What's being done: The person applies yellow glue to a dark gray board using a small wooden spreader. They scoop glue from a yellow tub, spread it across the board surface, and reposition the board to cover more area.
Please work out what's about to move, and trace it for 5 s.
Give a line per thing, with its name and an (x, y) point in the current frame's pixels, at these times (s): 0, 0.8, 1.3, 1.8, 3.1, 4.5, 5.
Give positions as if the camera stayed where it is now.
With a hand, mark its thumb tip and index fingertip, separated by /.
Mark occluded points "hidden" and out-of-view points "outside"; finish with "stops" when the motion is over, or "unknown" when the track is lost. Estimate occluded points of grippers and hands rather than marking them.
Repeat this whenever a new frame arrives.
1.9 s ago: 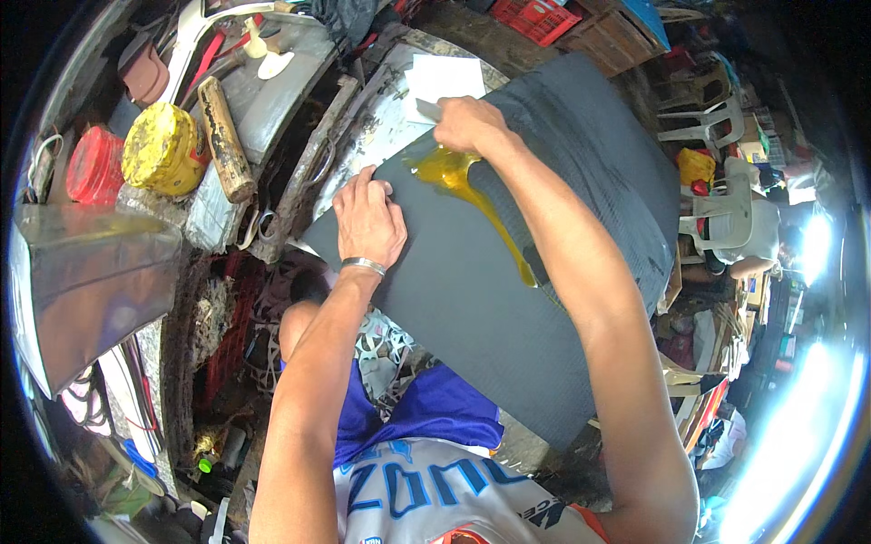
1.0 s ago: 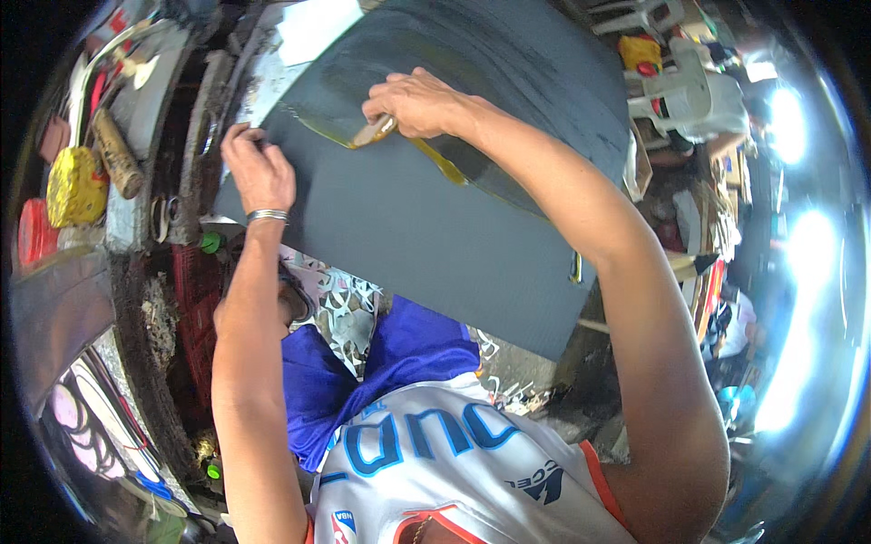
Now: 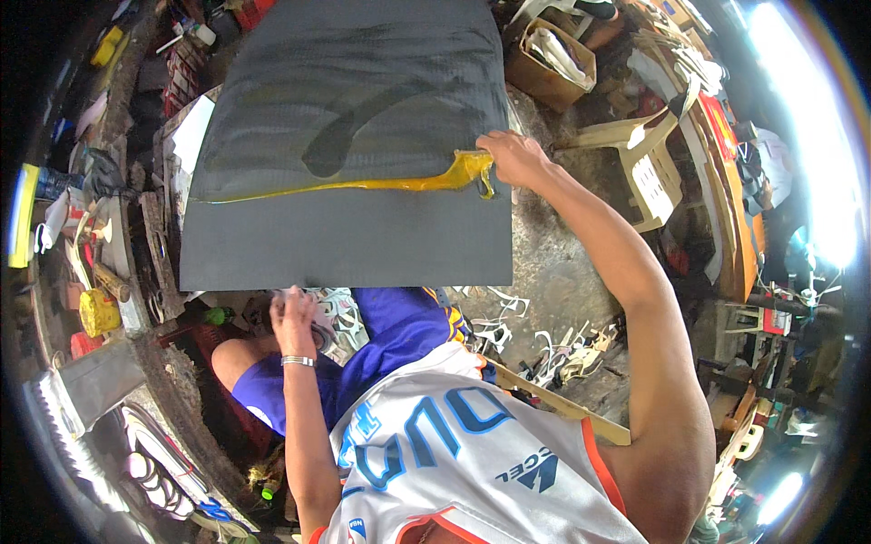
small wooden spreader: (482, 155) (461, 114) (493, 207) (479, 146) (466, 246) (350, 132) (217, 158)
dark gray board: (354, 129) (359, 114) (356, 116) (361, 111) (359, 109) (340, 117) (321, 118)
left hand: (290, 292)/(281, 291) (339, 251)/(331, 255) (340, 247)/(334, 255) (340, 242)/(334, 251) (341, 242)/(337, 251) (221, 263)/(216, 260) (225, 260)/(218, 255)
right hand: (501, 161)/(484, 150) (485, 125)/(471, 107) (516, 214)/(502, 200) (505, 158)/(494, 143) (479, 267)/(479, 251) (353, 152)/(361, 133) (227, 174)/(230, 155)

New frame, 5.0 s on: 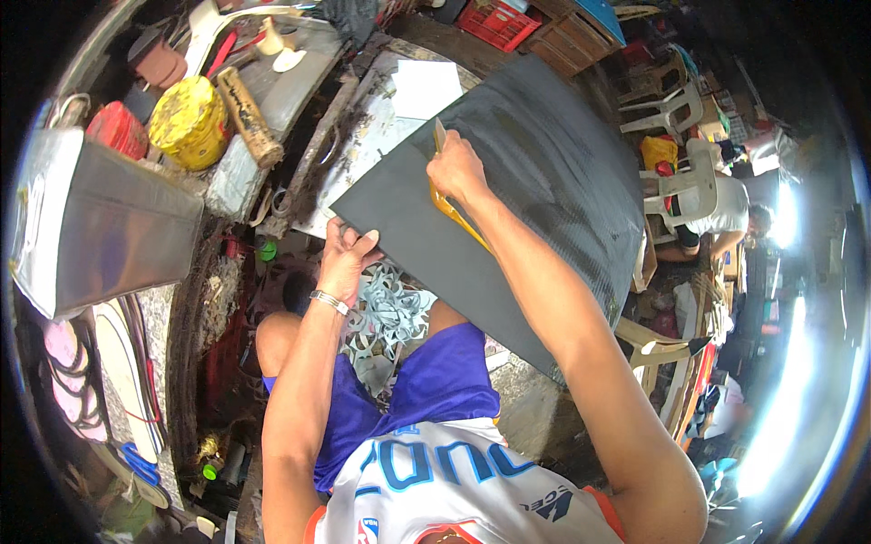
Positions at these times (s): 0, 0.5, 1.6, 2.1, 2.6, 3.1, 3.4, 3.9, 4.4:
small wooden spreader: (440, 136) (361, 147) (338, 196) (342, 194) (372, 201) (505, 269) (547, 320) (561, 335) (528, 355)
dark gray board: (517, 190) (510, 196) (501, 207) (500, 209) (499, 211) (521, 225) (527, 220) (542, 212) (542, 217)
left hand: (375, 232)/(356, 212) (377, 230)/(361, 213) (305, 209)/(351, 205) (303, 208)/(354, 202) (302, 209)/(352, 206) (302, 206)/(335, 206) (308, 202)/(325, 185) (313, 199)/(319, 184) (316, 191)/(322, 180)
right hand: (438, 161)/(448, 145) (376, 162)/(374, 148) (369, 208)/(357, 197) (375, 207)/(360, 189) (402, 188)/(376, 188) (526, 265)/(508, 263) (565, 328)/(551, 316) (564, 352)/(568, 335) (525, 369)/(530, 360)

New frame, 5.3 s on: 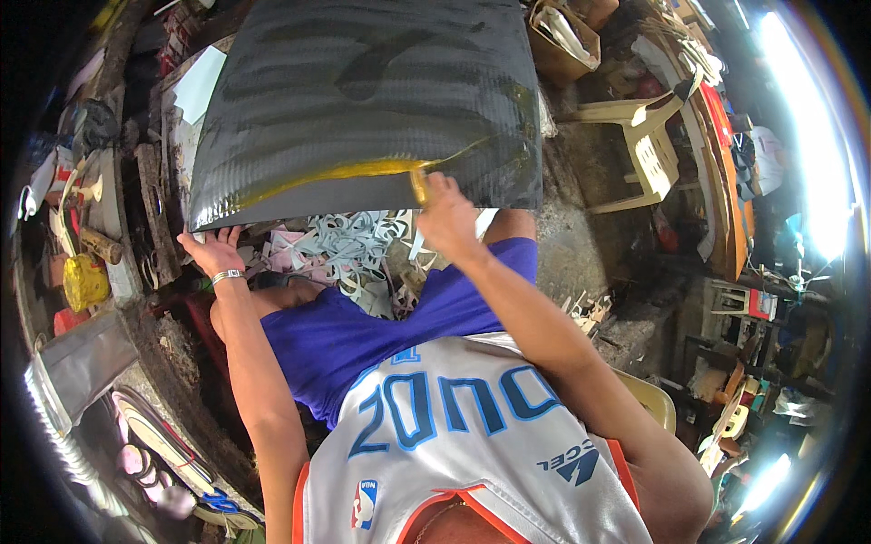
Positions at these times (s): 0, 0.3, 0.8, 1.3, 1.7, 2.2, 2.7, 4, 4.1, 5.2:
small wooden spreader: (422, 188) (426, 159) (331, 195) (472, 134) (323, 171) (357, 141) (446, 141) (212, 168) (193, 188) (281, 177)
dark gray board: (374, 75) (375, 73) (363, 76) (337, 85) (334, 98) (322, 85) (322, 84) (273, 105) stops
left hand: (177, 233)/(188, 222) (177, 233)/(190, 223) (178, 236)/(193, 221) (173, 241)/(198, 216) (171, 241)/(196, 213) (168, 244)/(198, 213) (169, 244)/(198, 215) (163, 241)/(200, 201) (162, 242)/(200, 200) (169, 239)/(199, 211)
right hand: (430, 204)/(429, 180) (434, 181)/(436, 160) (337, 219)/(342, 192) (463, 128)/(465, 112) (317, 187)/(333, 167) (350, 131)/(350, 121) (442, 139)/(446, 119) (220, 166)/(211, 159) (207, 180)/(194, 183) (275, 180)/(273, 161)

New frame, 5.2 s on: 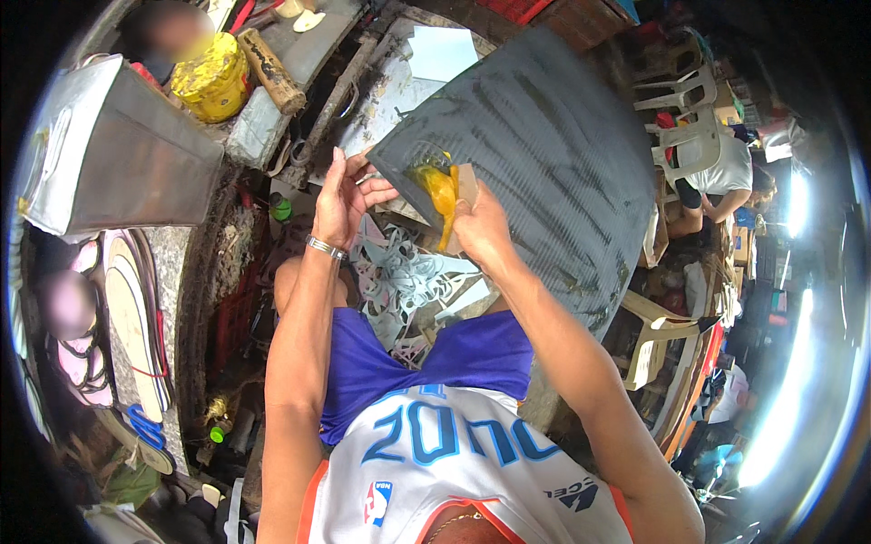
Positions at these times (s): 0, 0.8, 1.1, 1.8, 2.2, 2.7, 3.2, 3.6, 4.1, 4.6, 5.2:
small wooden spreader: (461, 203) (602, 83) (623, 66) (538, 52) (491, 82) (430, 136) (492, 191) (427, 152) (441, 102) (412, 100) (458, 87)
dark gray board: (533, 163) (539, 170) (552, 156) (536, 146) (530, 164) (534, 162) (535, 165) (530, 160) (530, 173) stops
left hand: (333, 148)/(376, 157) (314, 157)/(369, 159) (376, 160)/(368, 135) (345, 157)/(371, 150) (340, 152)/(375, 151) (336, 151)/(385, 153) (356, 153)/(394, 151) (345, 148)/(397, 148) (338, 146)/(403, 145) (339, 145)/(402, 146) (328, 153)/(393, 149)
right hand: (459, 202)/(461, 183) (611, 77)/(595, 62) (624, 58)/(617, 52) (546, 66)/(543, 56) (504, 94)/(496, 84) (441, 160)/(438, 151) (490, 202)/(497, 192) (426, 154)/(430, 150) (437, 96)/(441, 90) (423, 108)/(426, 103) (468, 95)/(469, 89)

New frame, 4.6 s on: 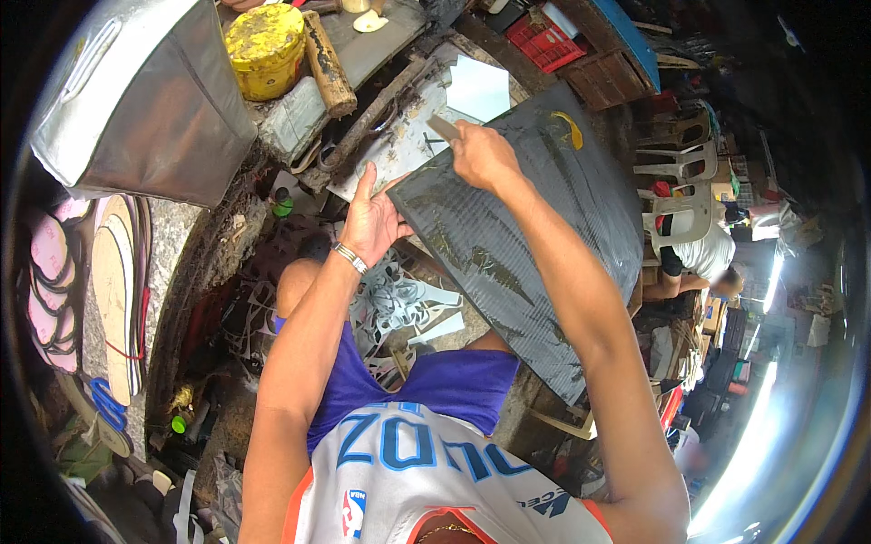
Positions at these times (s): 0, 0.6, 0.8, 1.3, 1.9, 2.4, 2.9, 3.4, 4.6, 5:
small wooden spreader: (445, 131) (490, 129) (455, 138) (446, 146) (409, 207) (463, 280) (449, 267) (532, 354) (607, 317) (581, 322)
dark gray board: (538, 224) (540, 228) (539, 226) (542, 229) (540, 229) (539, 231) (547, 239) (547, 244) (554, 240) (542, 234)
left hand: (367, 158)/(425, 174) (354, 163)/(415, 174) (350, 166)/(410, 178) (341, 166)/(411, 178) (341, 163)/(407, 179) (344, 161)/(400, 176) (355, 163)/(385, 176) (352, 161)/(377, 169) (369, 181)/(349, 167) (366, 181)/(345, 166)
right hand: (454, 141)/(457, 137) (498, 138)/(499, 133) (470, 151)/(469, 146) (465, 172)/(462, 158) (444, 218)/(425, 203) (483, 274)/(468, 272) (477, 272)/(461, 266) (543, 352)/(535, 351) (611, 334)/(614, 320) (587, 339)/(585, 327)

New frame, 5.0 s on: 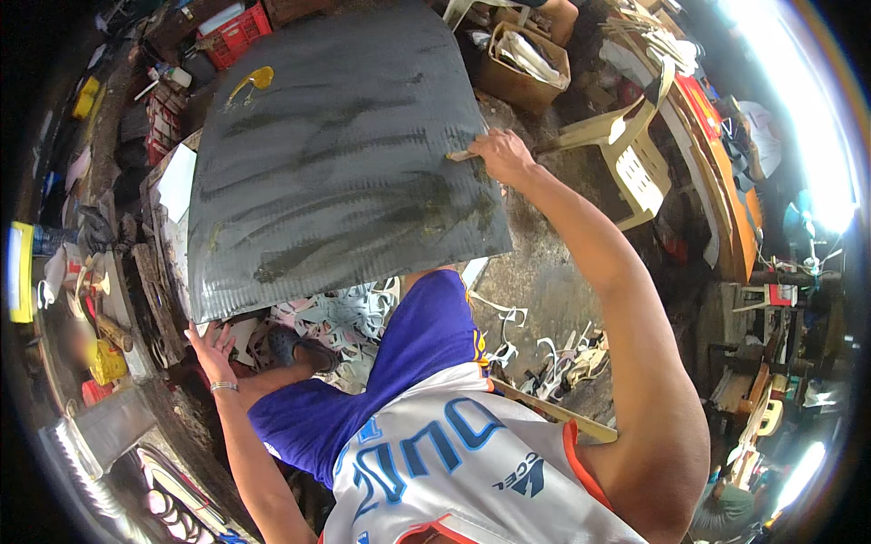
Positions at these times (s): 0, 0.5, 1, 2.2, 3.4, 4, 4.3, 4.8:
small wooden spreader: (463, 155) (480, 227) (391, 192) (319, 235) (506, 241) (485, 229) (498, 276) (421, 190)
dark gray board: (340, 152) (342, 158) (344, 156) (347, 157) (346, 158) (346, 160) (349, 156) (324, 142)
left hand: (185, 328)/(192, 319) (186, 328)/(194, 319) (191, 323)/(198, 317) (197, 322)/(201, 318) (198, 322)/(203, 316) (198, 319)/(203, 316) (199, 321)/(205, 316) (203, 320)/(214, 314)
right hand: (490, 159)/(474, 152) (511, 228)/(495, 219) (400, 219)/(405, 203) (339, 259)/(341, 238) (537, 257)/(521, 242) (513, 233)/(497, 226) (527, 284)/(509, 273) (424, 216)/(429, 200)

